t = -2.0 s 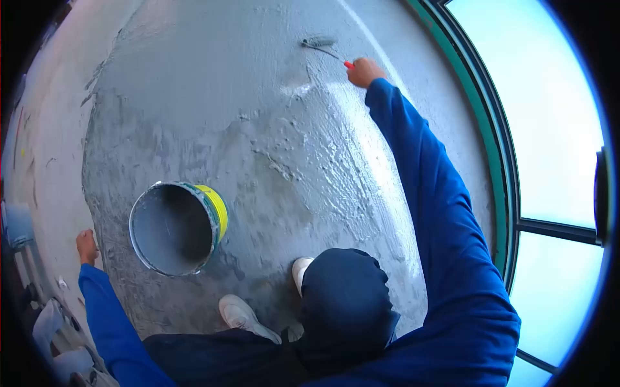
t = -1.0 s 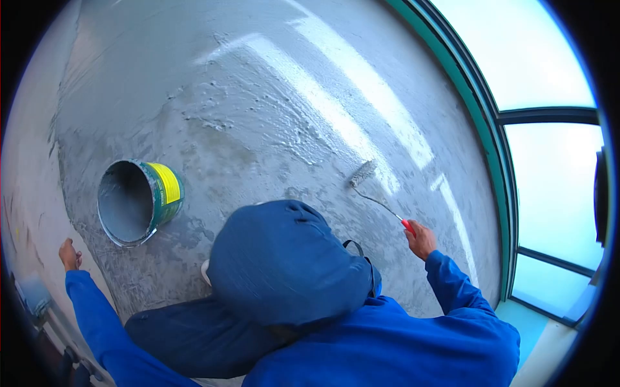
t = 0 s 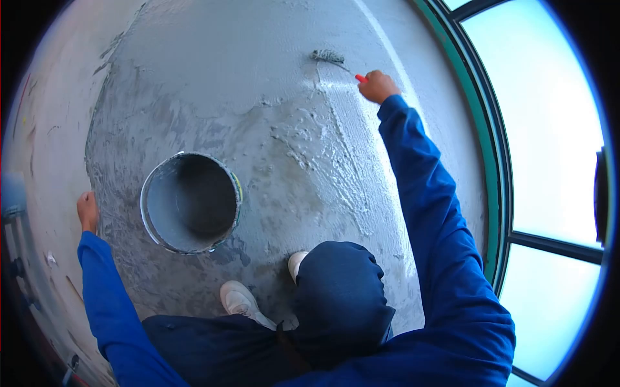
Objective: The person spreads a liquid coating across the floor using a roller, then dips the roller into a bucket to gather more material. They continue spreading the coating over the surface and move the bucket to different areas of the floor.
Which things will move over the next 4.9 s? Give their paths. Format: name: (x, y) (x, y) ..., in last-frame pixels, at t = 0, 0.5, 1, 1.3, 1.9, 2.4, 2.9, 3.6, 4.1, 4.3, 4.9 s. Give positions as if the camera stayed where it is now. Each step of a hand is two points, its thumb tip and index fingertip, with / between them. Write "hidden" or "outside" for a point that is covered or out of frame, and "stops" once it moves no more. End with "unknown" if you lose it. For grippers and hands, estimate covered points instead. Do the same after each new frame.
small paint roller with red handle: (339, 66) (339, 85) (383, 231) (394, 275) (372, 142) (337, 42) (368, 123) (401, 287) (367, 186) (346, 129) (316, 61)
left hand: (91, 191)/(95, 194) (91, 187)/(94, 191) (84, 174)/(88, 174) (82, 178)/(84, 177) (84, 186)/(88, 189) (94, 194)/(97, 202) (91, 183)/(95, 190) (80, 177)/(83, 176) (81, 181)/(84, 182) (83, 185)/(86, 187) (87, 188)/(90, 193)
right hand: (363, 85)/(367, 82) (362, 114)/(367, 111) (396, 269)/(400, 266) (404, 308)/(409, 303) (391, 175)/(396, 173) (362, 62)/(364, 61) (391, 156)/(394, 157) (412, 317)/(415, 312) (386, 222)/(390, 219) (370, 161)/(374, 159) (340, 83)/(345, 78)

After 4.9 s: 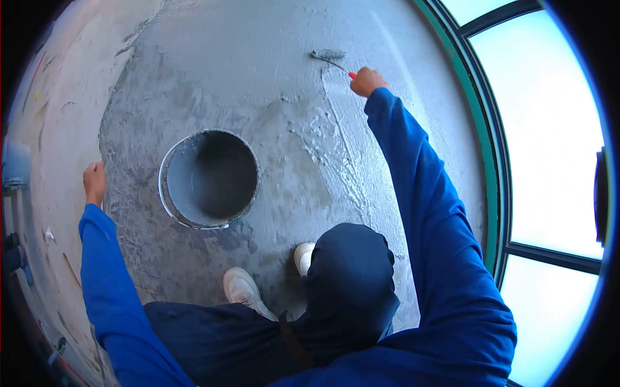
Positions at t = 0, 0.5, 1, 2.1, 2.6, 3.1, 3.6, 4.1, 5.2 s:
small paint roller with red handle: (334, 64) (372, 193) (379, 248) (330, 50) (361, 166) (389, 268) (372, 134) (348, 45) (395, 280)
left hand: (100, 162)/(101, 168) (98, 148)/(101, 149) (97, 148)/(100, 149) (112, 156)/(114, 162) (101, 146)/(103, 149) (95, 149)/(98, 151) (100, 154)/(103, 157) (107, 163)/(108, 169) (100, 138)/(102, 139)
right hand: (355, 85)/(360, 82) (390, 231)/(393, 229) (393, 281)/(397, 275) (347, 67)/(353, 64) (377, 202)/(381, 203) (398, 303)/(402, 298) (387, 168)/(390, 169) (365, 53)/(372, 54) (404, 312)/(409, 305)

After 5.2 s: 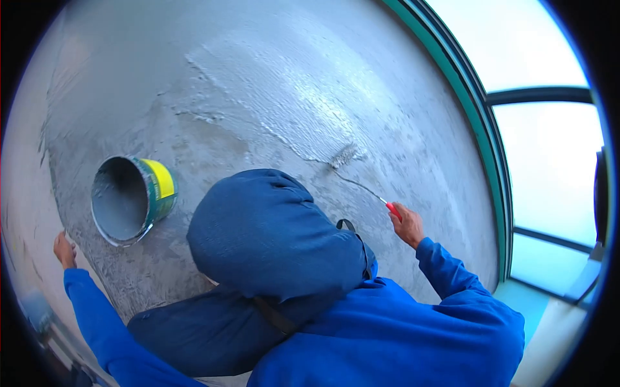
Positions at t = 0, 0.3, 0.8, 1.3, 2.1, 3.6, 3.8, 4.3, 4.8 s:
small paint roller with red handle: (361, 185) (348, 157) (240, 51) (198, 8) (356, 148) (386, 165) (378, 155) (274, 54) (198, 6)
left hand: (62, 231)/(64, 230) (59, 230)/(62, 229) (69, 241)/(74, 244) (76, 245)/(80, 249) (61, 229)/(64, 229) (60, 225)/(63, 226) (61, 230)/(64, 231) (68, 243)/(74, 246) (78, 252)/(83, 257)
right hand: (391, 214)/(393, 205) (378, 188)/(380, 179) (272, 68)/(277, 64) (221, 10)/(225, 10) (387, 178)/(388, 173) (412, 190)/(414, 184) (406, 182)/(409, 176) (313, 70)/(315, 67) (224, 5)/(229, 2)

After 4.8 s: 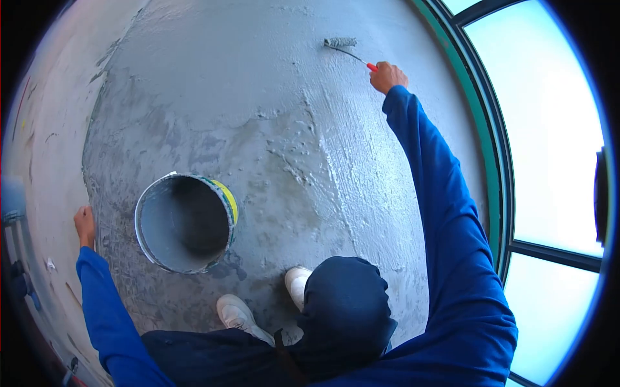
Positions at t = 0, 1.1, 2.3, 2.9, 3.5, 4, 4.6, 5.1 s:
small paint roller with red handle: (349, 53) (397, 293) (299, 65) (344, 206) (354, 278) (311, 150) (295, 129) (343, 266)
left hand: (87, 206)/(89, 211) (78, 181)/(81, 179) (99, 184)/(102, 188) (93, 176)/(97, 180) (97, 163)/(96, 161) (64, 224)/(65, 222) (52, 170)/(51, 173) (125, 147)/(125, 152)
right hand: (374, 73)/(378, 71) (406, 324)/(410, 319) (325, 78)/(334, 72) (367, 247)/(372, 246) (369, 313)/(374, 308) (337, 178)/(344, 170) (323, 161)/(325, 155) (359, 309)/(365, 305)

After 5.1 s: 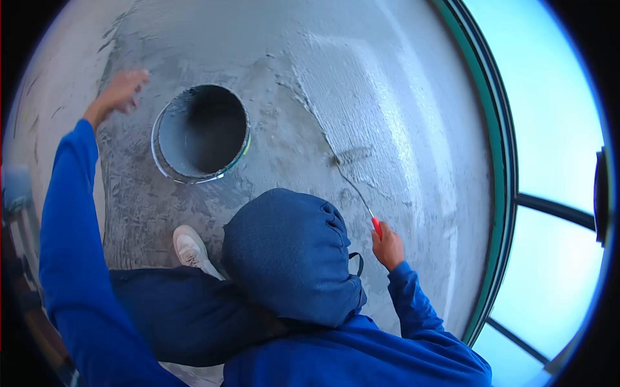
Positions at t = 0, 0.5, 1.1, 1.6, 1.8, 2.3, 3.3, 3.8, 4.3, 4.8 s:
small paint roller with red handle: (355, 188) (319, 146) (273, 48) (330, 173) (348, 224) (307, 125) (313, 135) (329, 197) (269, 52) (274, 83)
green bucket with yellow label: (201, 134) (208, 131) (193, 135) (170, 148) (154, 154) (148, 147) stops
left hand: (147, 73)/(145, 84) (157, 97)/(165, 112) (146, 106)/(152, 105) (126, 110)/(139, 102) (107, 120)/(121, 109) (90, 138)/(95, 122) (78, 172)/(68, 123) (85, 177)/(76, 125) (66, 197)/(50, 147) (61, 200)/(47, 148)
right hand: (375, 233)/(380, 229) (345, 188)/(351, 180) (297, 63)/(308, 58) (347, 217)/(352, 214) (361, 264)/(366, 259) (327, 167)/(334, 164) (333, 176)/(340, 177) (348, 243)/(354, 236) (295, 75)/(302, 72) (298, 115)/(306, 116)

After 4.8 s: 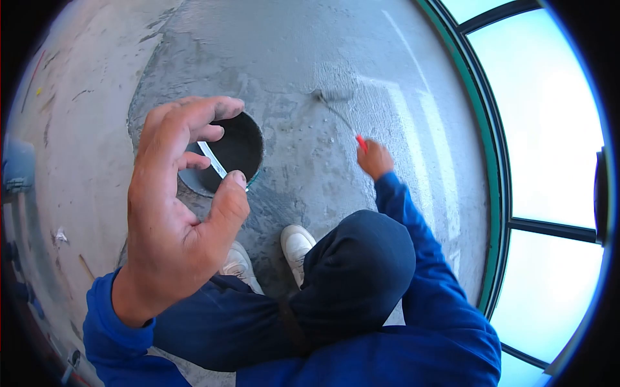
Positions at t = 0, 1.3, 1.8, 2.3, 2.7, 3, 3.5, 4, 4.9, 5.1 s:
small paint roller with red handle: (341, 116) (337, 94) (362, 85) (362, 87) (386, 197) (394, 243) (393, 170) (391, 265) (382, 247) (399, 265)
left hand: (223, 181)/(225, 100) (217, 186)/(215, 106) (231, 161)/(238, 97) (236, 163)/(238, 98) (250, 133)/(251, 74) (255, 124)/(262, 71) (246, 134)/(251, 81) (253, 126)/(257, 79) (250, 128)/(255, 81) (247, 127)/(253, 83)
right hand: (361, 147)/(364, 149) (356, 121)/(359, 123) (380, 112)/(383, 114) (378, 114)/(380, 115) (396, 232)/(400, 228) (404, 276)/(407, 271) (407, 202)/(409, 198) (397, 294)/(401, 288) (393, 280)/(396, 275) (405, 295)/(409, 289)

